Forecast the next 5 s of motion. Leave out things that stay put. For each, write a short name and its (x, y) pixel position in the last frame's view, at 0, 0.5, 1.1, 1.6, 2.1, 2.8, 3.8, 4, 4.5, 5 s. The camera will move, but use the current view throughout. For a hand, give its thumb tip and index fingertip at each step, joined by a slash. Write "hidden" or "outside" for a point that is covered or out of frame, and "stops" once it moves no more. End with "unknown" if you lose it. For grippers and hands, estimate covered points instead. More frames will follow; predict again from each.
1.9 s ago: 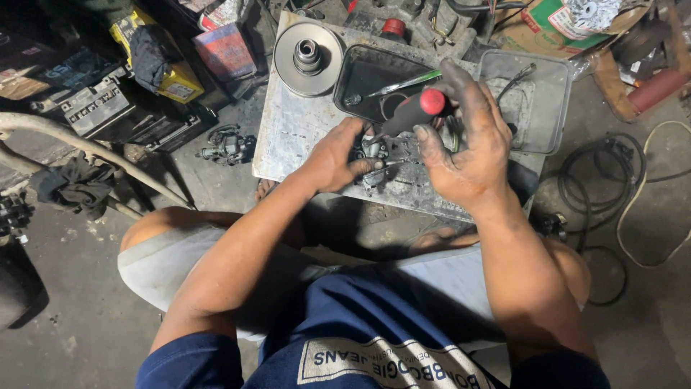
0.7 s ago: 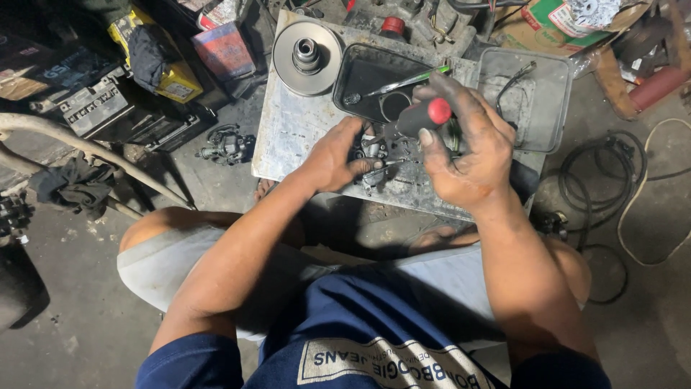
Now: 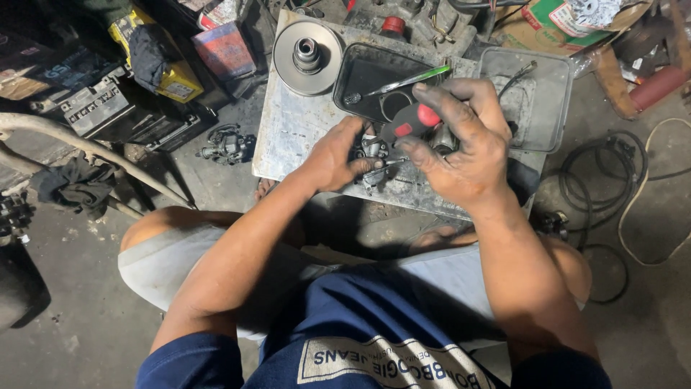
right hand: (405, 143)/(425, 89) (406, 140)/(422, 92) (405, 136)/(422, 96) (411, 146)/(422, 95) (421, 134)/(426, 87) (415, 127)/(429, 87) (423, 126)/(438, 83) (420, 138)/(428, 86) (416, 135)/(428, 82) (416, 135)/(422, 89)

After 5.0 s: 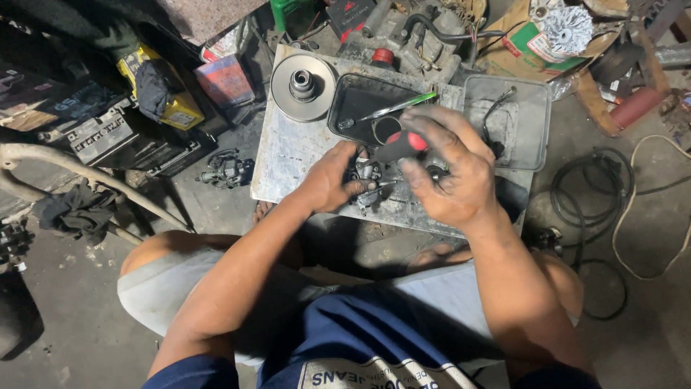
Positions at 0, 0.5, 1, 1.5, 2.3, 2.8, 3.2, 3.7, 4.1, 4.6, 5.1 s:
right hand: (401, 158)/(405, 117) (404, 163)/(408, 115) (412, 155)/(412, 113) (411, 155)/(415, 109) (404, 149)/(420, 103) (399, 149)/(418, 105) (399, 162)/(414, 107) (399, 154)/(417, 105) (418, 153)/(420, 103) (414, 144)/(423, 100) (417, 145)/(425, 101)

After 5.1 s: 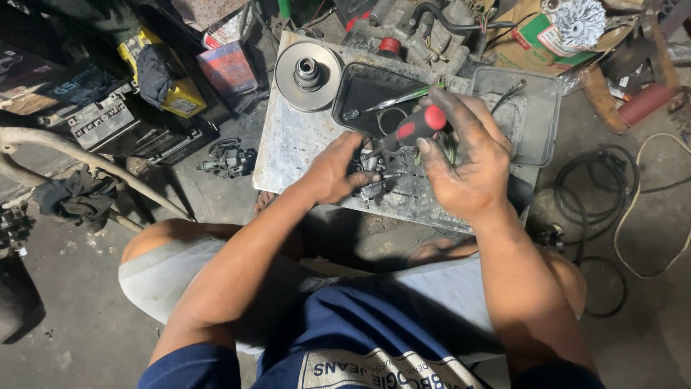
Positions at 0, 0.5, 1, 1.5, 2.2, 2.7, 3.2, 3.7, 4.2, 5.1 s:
red and black screwdriver: (410, 129) (410, 130) (407, 136) (406, 134) (418, 137) (422, 139) (423, 139) (412, 136) (415, 136) (424, 132)
right hand: (426, 136)/(436, 91) (421, 142)/(434, 93) (419, 146)/(427, 98) (424, 143)/(431, 96) (407, 150)/(430, 91) (412, 152)/(439, 89) (414, 149)/(433, 94) (405, 153)/(440, 93) (390, 153)/(409, 115) (396, 145)/(419, 111)

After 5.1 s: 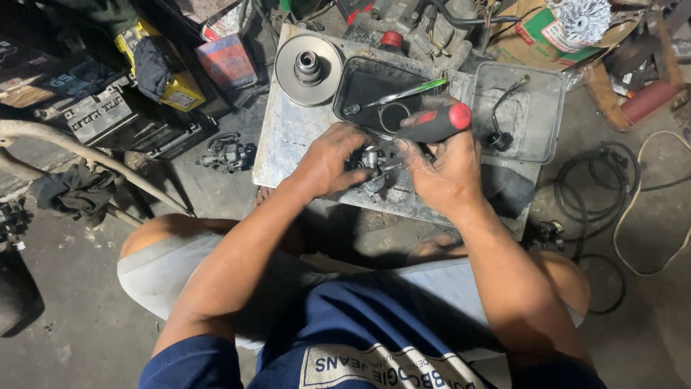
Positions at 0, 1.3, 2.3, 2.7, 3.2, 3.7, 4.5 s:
right hand: (398, 139)/(422, 105) (406, 141)/(433, 109) (411, 148)/(432, 101) (410, 149)/(424, 105) (412, 151)/(429, 105) (409, 155)/(453, 101) (418, 154)/(452, 100)

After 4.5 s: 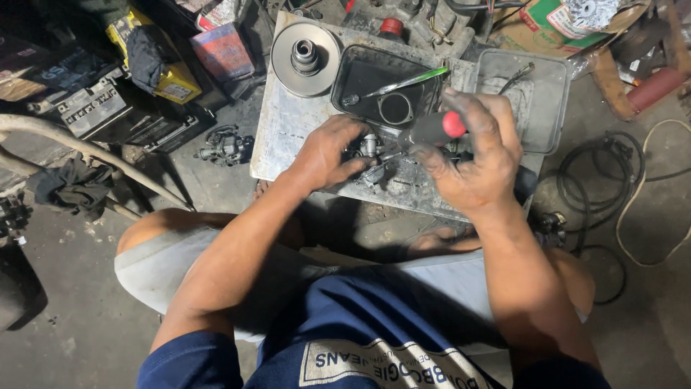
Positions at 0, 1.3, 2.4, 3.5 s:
right hand: (417, 146)/(453, 89) (433, 138)/(456, 91) (429, 148)/(459, 85) (443, 140)/(461, 91)

